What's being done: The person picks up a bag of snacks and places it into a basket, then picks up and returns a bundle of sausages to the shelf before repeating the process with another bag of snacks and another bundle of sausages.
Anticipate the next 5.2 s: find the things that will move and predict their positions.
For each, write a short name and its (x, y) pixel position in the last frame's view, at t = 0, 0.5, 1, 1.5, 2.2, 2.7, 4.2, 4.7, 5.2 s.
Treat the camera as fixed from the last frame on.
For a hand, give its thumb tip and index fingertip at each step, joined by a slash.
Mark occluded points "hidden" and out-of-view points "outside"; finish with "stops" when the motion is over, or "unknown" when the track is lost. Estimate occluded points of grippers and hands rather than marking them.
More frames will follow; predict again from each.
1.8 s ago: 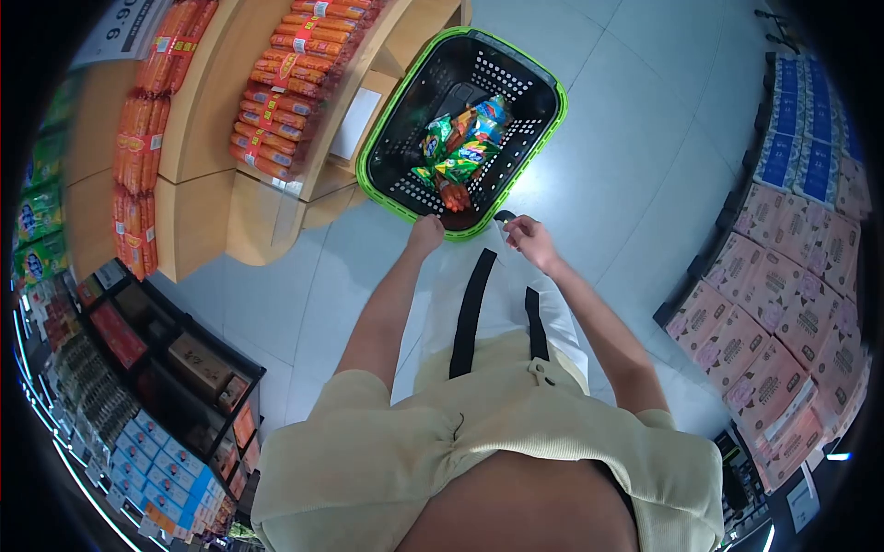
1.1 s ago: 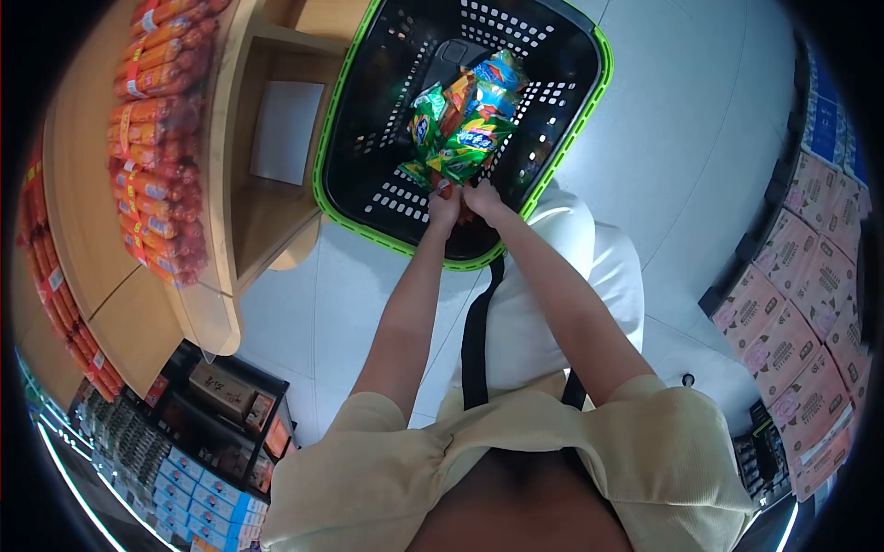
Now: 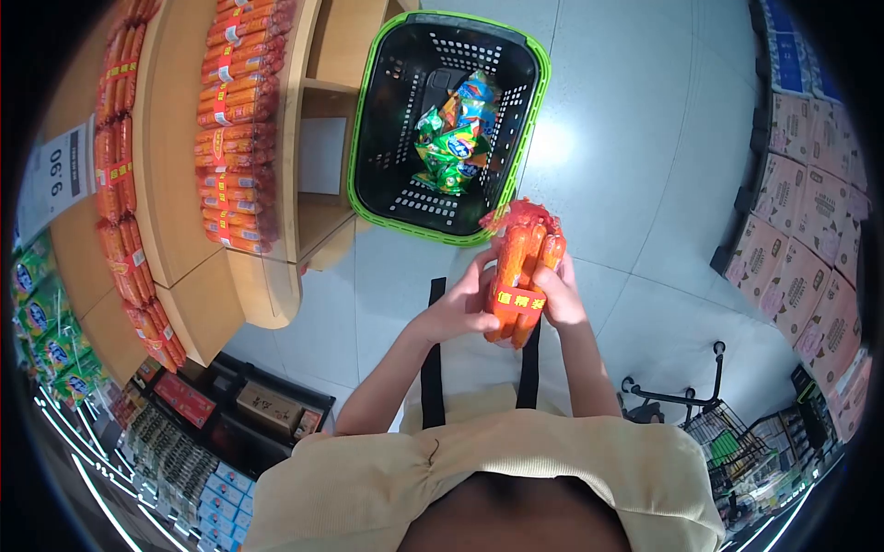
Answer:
bundle of orange sausages in red net: (522, 276) (558, 456) outside outside (257, 530) (190, 503) (167, 460) (167, 474) (170, 484)
left hand: (502, 318)/(503, 243) (553, 481)/(564, 434) outside outside (281, 530)/(242, 506) (223, 511)/(182, 480) (199, 472)/(173, 429) (185, 470)/(168, 432) (199, 484)/(170, 437)
right hand: (541, 272)/(527, 222) (545, 475)/(578, 437) outside outside (267, 541)/(237, 527) (213, 531)/(172, 496) (179, 492)/(135, 446) (179, 505)/(136, 474) (179, 513)/(138, 488)

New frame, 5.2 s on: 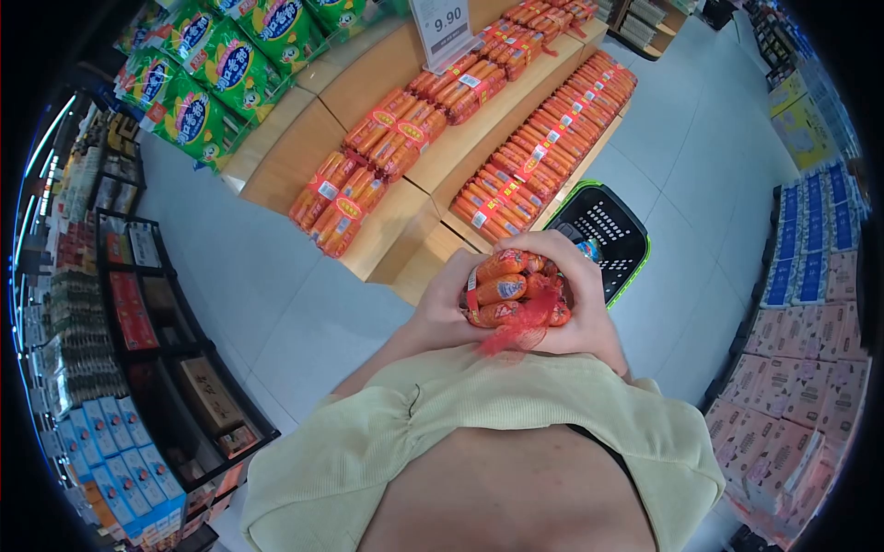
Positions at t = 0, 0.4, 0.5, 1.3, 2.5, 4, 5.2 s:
bundle of orange sausages in red net: (515, 293) (520, 267) (520, 269) (529, 271) (461, 250) (464, 240) (468, 234)
left hand: (513, 328)/(500, 267) (506, 306)/(497, 241) (505, 303)/(496, 239) (478, 268)/(497, 288) (437, 233)/(452, 240) (446, 227)/(440, 231) (464, 241)/(448, 214)
right hand: (509, 330)/(513, 245) (523, 307)/(538, 226) (520, 309)/(537, 229) (527, 285)/(556, 245) (476, 272)/(487, 238) (486, 269)/(486, 237) (482, 262)/(487, 235)

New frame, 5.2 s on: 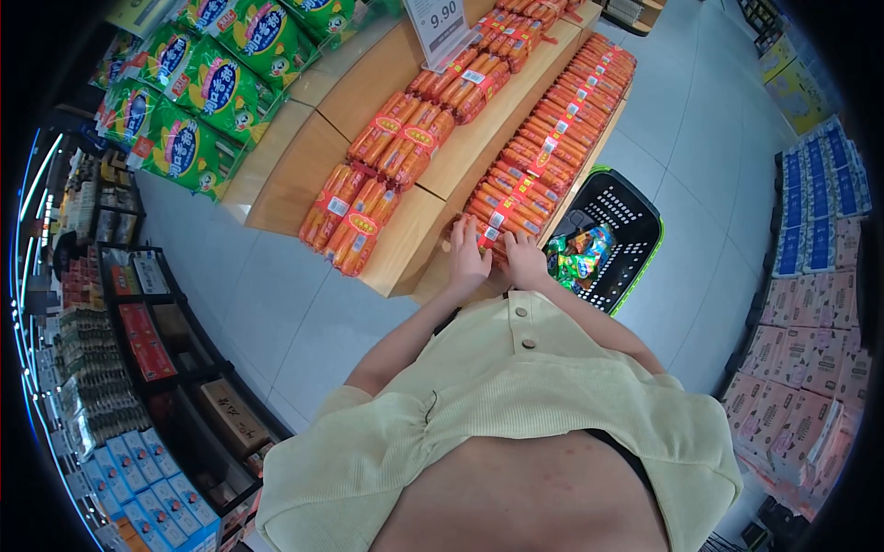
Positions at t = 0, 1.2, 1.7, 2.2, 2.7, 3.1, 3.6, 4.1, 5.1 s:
left hand: (485, 246)/(466, 219) (493, 264)/(489, 232) (464, 306)/(457, 273) (464, 308)/(457, 275) (464, 312)/(463, 284) (484, 365)/(476, 346) (508, 350)/(502, 348) (542, 328)/(544, 325) (623, 340)/(616, 340)
right hand: (505, 265)/(507, 237) (506, 266)/(513, 238) (503, 289)/(508, 276) (505, 308)/(510, 284) (559, 375)/(564, 377) (594, 398)/(594, 400) (611, 410)/(606, 415) (629, 395)/(629, 397) (686, 372)/(684, 375)

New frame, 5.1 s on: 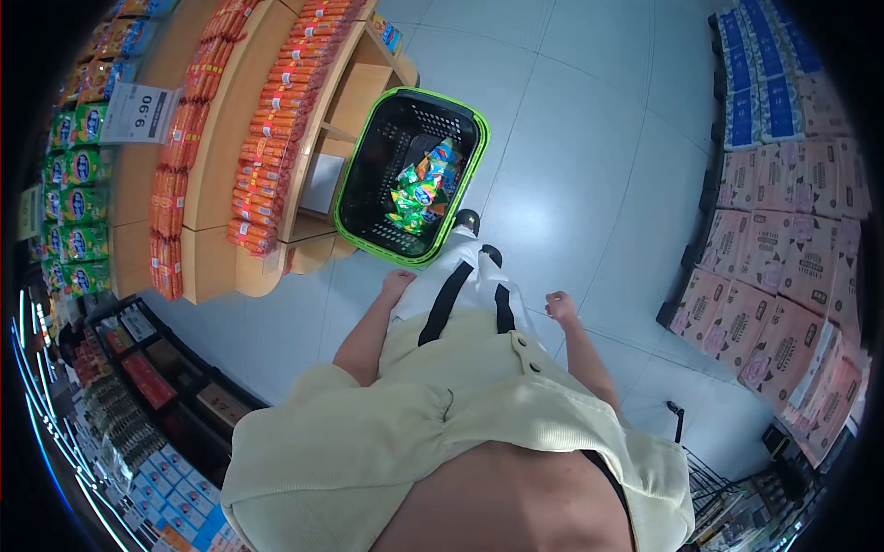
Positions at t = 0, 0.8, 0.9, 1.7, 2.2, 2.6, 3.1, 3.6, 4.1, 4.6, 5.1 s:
bundle of orange sausages in red net: hidden hidden hidden hidden hidden hidden (412, 180) (400, 150) (443, 167) (457, 176) (506, 268)
left hand: (416, 276)/(412, 276) (420, 222)/(421, 226) (421, 223)/(422, 227) (429, 162)/(422, 161) (425, 185)/(421, 184) (418, 183)/(413, 176) (414, 187)/(409, 189) (387, 163)/(382, 162) (432, 161)/(438, 165) (459, 157)/(463, 153) (518, 261)/(519, 244)
right hand: (545, 295)/(548, 297) (471, 168)/(472, 171) (459, 163)/(458, 164) (446, 145)/(448, 145) (445, 150)/(447, 143) (445, 151)/(449, 147) (441, 145)/(441, 144) (409, 165)/(409, 135) (437, 154)/(440, 167) (448, 186)/(453, 181) (496, 282)/(497, 267)

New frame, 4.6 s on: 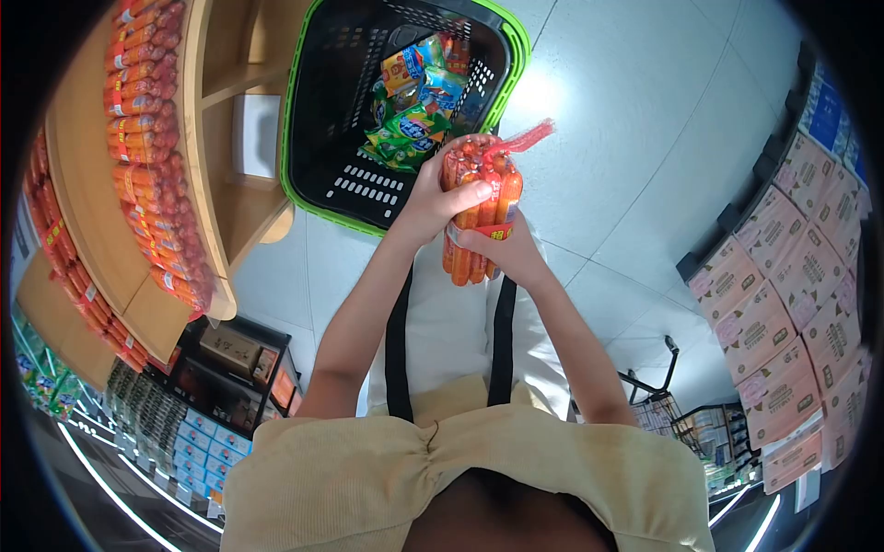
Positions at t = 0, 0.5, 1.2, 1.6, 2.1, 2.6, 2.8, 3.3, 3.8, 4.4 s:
bundle of orange sausages in red net: (479, 210) (545, 359) (412, 383) (227, 400) (192, 326) (183, 348) (183, 338) (185, 332) (187, 319) (189, 318)
left hand: (488, 186)/(493, 144) (560, 358)/(567, 317) (424, 400)/(413, 365) (258, 410)/(241, 406) (211, 335)/(198, 324) (203, 350)/(179, 345) (205, 337)/(182, 337) (208, 327)/(183, 319) (203, 326)/(177, 313) (213, 331)/(206, 313)
right hand: (459, 238)/(467, 197) (524, 365)/(528, 338) (416, 390)/(418, 351) (250, 403)/(228, 379) (236, 350)/(234, 335) (209, 382)/(203, 361) (212, 375)/(204, 353) (214, 366)/(203, 344) (210, 355)/(200, 342) (222, 351)/(205, 339)

